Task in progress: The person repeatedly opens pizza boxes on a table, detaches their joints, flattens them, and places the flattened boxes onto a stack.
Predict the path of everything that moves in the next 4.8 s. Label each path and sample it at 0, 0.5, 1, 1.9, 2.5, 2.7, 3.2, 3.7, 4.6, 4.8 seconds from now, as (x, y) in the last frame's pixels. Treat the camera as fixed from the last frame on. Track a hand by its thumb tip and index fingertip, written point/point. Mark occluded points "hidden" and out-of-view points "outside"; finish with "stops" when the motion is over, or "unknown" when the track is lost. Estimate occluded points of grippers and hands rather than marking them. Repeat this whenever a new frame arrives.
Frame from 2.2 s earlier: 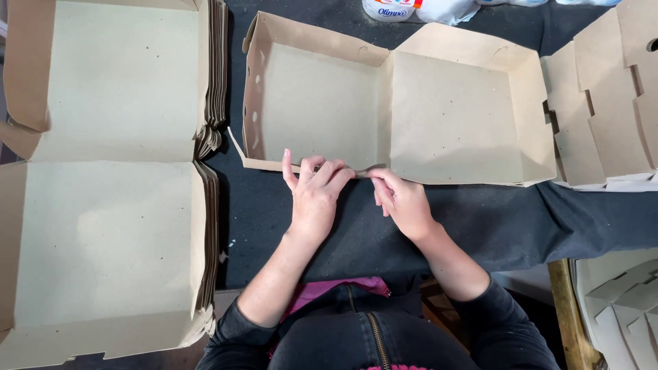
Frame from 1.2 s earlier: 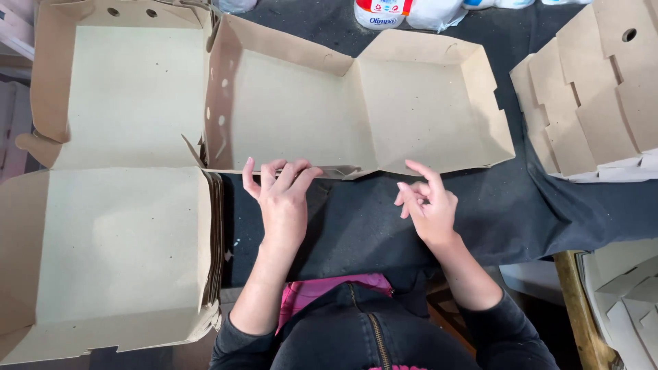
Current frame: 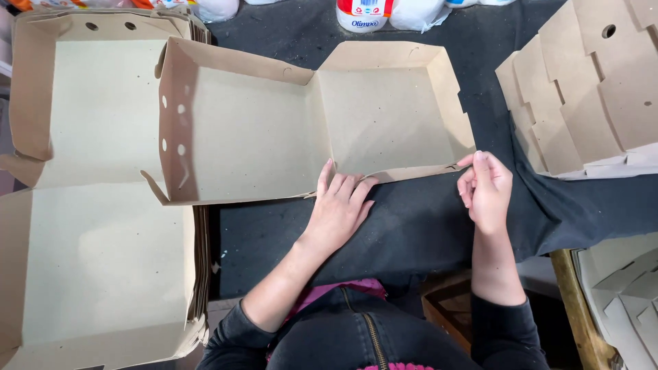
brown cardboard pizza box: (319, 125) (320, 125) (320, 126) (322, 126) (317, 126) (320, 122) (328, 119) (348, 50) (308, 104) (312, 106)
left hand: (371, 202)/(375, 178) (373, 201)/(375, 177) (372, 202)/(375, 178) (373, 206)/(376, 181) (377, 139)/(387, 129) (383, 88)/(385, 82) (389, 50)/(373, 32) outside (301, 192)/(282, 166) (348, 183)/(357, 167)
right hand: (480, 154)/(460, 163) (454, 160)/(446, 165) (494, 155)/(471, 167) (491, 154)/(487, 162) (486, 170)/(496, 150) (488, 174)/(491, 153) (531, 173)/(547, 157) (521, 170)/(542, 159) (388, 163)/(389, 158) (389, 159)/(396, 152)

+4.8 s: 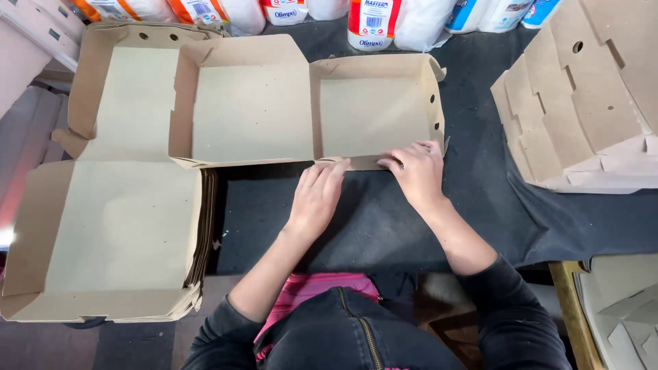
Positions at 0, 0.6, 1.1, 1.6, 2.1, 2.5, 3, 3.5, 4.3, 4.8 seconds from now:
brown cardboard pizza box: (311, 108) (314, 109) (317, 117) (339, 134) (326, 133) (322, 131) (324, 128) (331, 123) (349, 139) (345, 141)
left hand: (336, 175)/(344, 159) (328, 164)/(336, 158) (335, 174)/(340, 172) (283, 253)/(282, 251) (198, 195)/(196, 195) (192, 181)/(193, 181) (200, 176)/(205, 173) (171, 175)/(176, 173) (186, 147)/(191, 123) (181, 143)/(189, 117)
right hand: (379, 160)/(385, 154) (380, 163)/(386, 157) (398, 166)/(406, 159) (424, 186)/(433, 173) (287, 204)/(281, 183) (291, 185)/(292, 184) (290, 180)/(290, 182) (297, 170)/(296, 172) (389, 181)/(385, 172) (427, 186)/(421, 189)

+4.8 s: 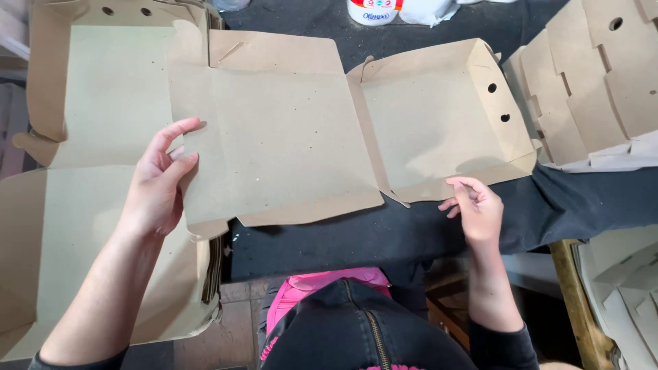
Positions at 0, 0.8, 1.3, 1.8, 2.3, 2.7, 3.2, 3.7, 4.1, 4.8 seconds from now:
brown cardboard pizza box: (362, 134) (154, 149) (132, 161) (120, 163) (127, 167) (133, 165) stops
brown cardboard pizza box: outside outside outside outside outside outside outside outside outside (397, 90)
left hand: (194, 156)/(198, 124) outside (122, 367)/(102, 348) (114, 355)/(116, 346) (120, 367)/(124, 330) outside/(121, 337) (304, 302)/(326, 278) (457, 256)/(473, 241) (436, 245)/(450, 232) (415, 196)/(412, 179)
right hand: (458, 182)/(450, 184) (287, 62)/(287, 59) (201, 105)/(203, 76) (168, 170)/(167, 124) (195, 249)/(177, 213) (192, 254)/(172, 214) (364, 200)/(359, 173) outside outside (508, 170)/(556, 102)

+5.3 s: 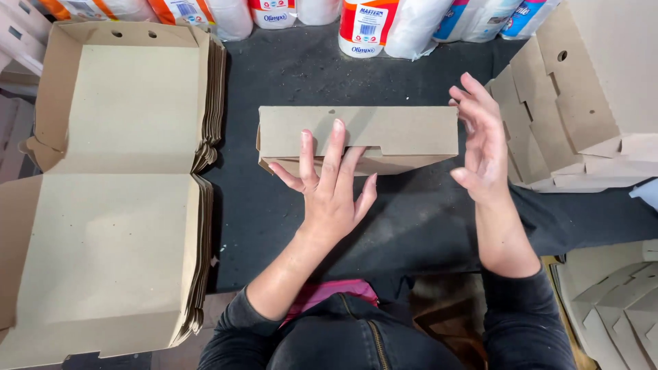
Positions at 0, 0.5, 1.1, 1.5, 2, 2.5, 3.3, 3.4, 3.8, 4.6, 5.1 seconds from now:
brown cardboard pizza box: (358, 139) (360, 112) (354, 137) (352, 140) (354, 138) (357, 140) (356, 146) (356, 150) (345, 161) (357, 135) (360, 141)
left hand: (375, 173)/(365, 144) (371, 168)/(366, 138) (288, 168)/(264, 117) (297, 170)/(272, 122) (299, 169)/(272, 123) (277, 157)/(269, 146) (271, 145)/(267, 167) (291, 162)/(279, 182) (310, 259)/(308, 230) (256, 223)/(257, 214) (328, 258)/(331, 233)
right hand: (454, 171)/(450, 106) (457, 108)/(443, 52) (429, 141)/(434, 128) (428, 140)/(431, 155) (464, 104)/(452, 130) (501, 118)/(468, 137) (499, 127)/(469, 146) (490, 128)/(460, 148) (407, 115)/(412, 113) (438, 138)/(441, 150) (436, 168)/(429, 164)

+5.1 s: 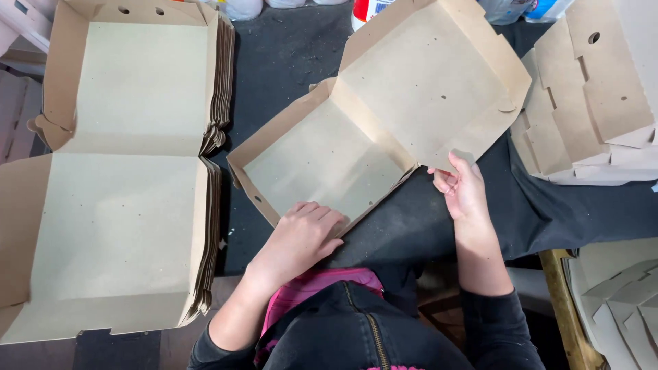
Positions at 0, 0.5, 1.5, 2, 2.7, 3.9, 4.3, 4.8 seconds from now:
brown cardboard pizza box: (374, 125) (379, 117) (369, 113) (368, 114) (373, 119) (327, 133) stops
left hand: (338, 244)/(342, 219) (283, 171)/(290, 170) (335, 175)/(342, 168) (333, 175)/(345, 165) (333, 178)/(346, 161) (295, 191)/(296, 192) (396, 201)/(395, 191) (396, 199)/(401, 175)
right hand: (451, 156)/(443, 152) (420, 183)/(401, 183) (367, 176)/(361, 171) (367, 177)/(359, 174) (383, 177)/(376, 173) (386, 187)/(386, 186) (443, 177)/(436, 177) (455, 169)/(446, 173)

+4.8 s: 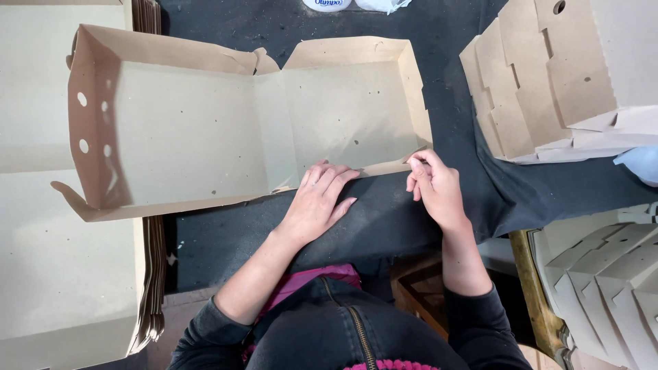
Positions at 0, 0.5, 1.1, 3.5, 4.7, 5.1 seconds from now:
brown cardboard pizza box: (276, 128) (275, 129) (276, 129) hidden (293, 133) (298, 122)
right hand: (417, 160)/(408, 164) (455, 149)/(439, 170) (426, 134)/(434, 131) (329, 216)/(332, 142) (345, 195)/(344, 173) (263, 196)/(258, 191)

